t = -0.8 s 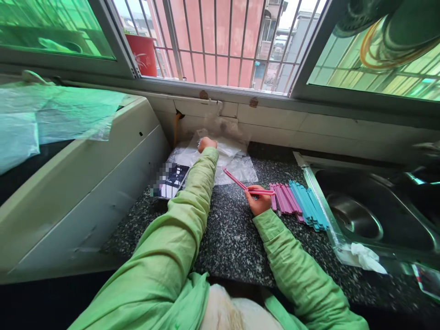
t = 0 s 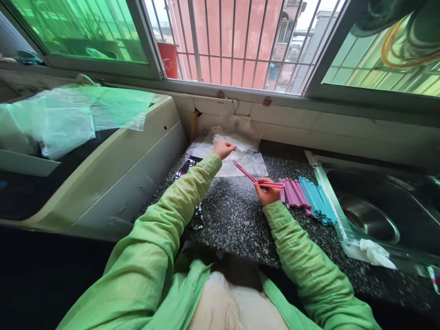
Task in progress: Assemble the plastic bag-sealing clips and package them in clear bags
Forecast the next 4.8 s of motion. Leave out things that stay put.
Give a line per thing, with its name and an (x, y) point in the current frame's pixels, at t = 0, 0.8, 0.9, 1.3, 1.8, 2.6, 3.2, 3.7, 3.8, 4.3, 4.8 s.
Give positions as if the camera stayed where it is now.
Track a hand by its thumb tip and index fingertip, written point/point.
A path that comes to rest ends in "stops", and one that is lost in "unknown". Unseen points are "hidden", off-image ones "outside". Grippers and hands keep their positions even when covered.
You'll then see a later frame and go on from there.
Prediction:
pink bag-sealing clip: (258, 182) (250, 192) (251, 192) (251, 192) (251, 191) (250, 193) (245, 190) (243, 190) stops
left hand: (236, 146)/(235, 151) (225, 168)/(223, 176) (225, 170)/(223, 176) (225, 174)/(222, 179) (225, 176)/(220, 181) stops
right hand: (255, 182)/(256, 182) (249, 192)/(249, 193) (249, 192)/(249, 193) (248, 192)/(249, 193) (250, 193)/(251, 194) (251, 194)/(251, 194) (250, 193)/(249, 192) stops

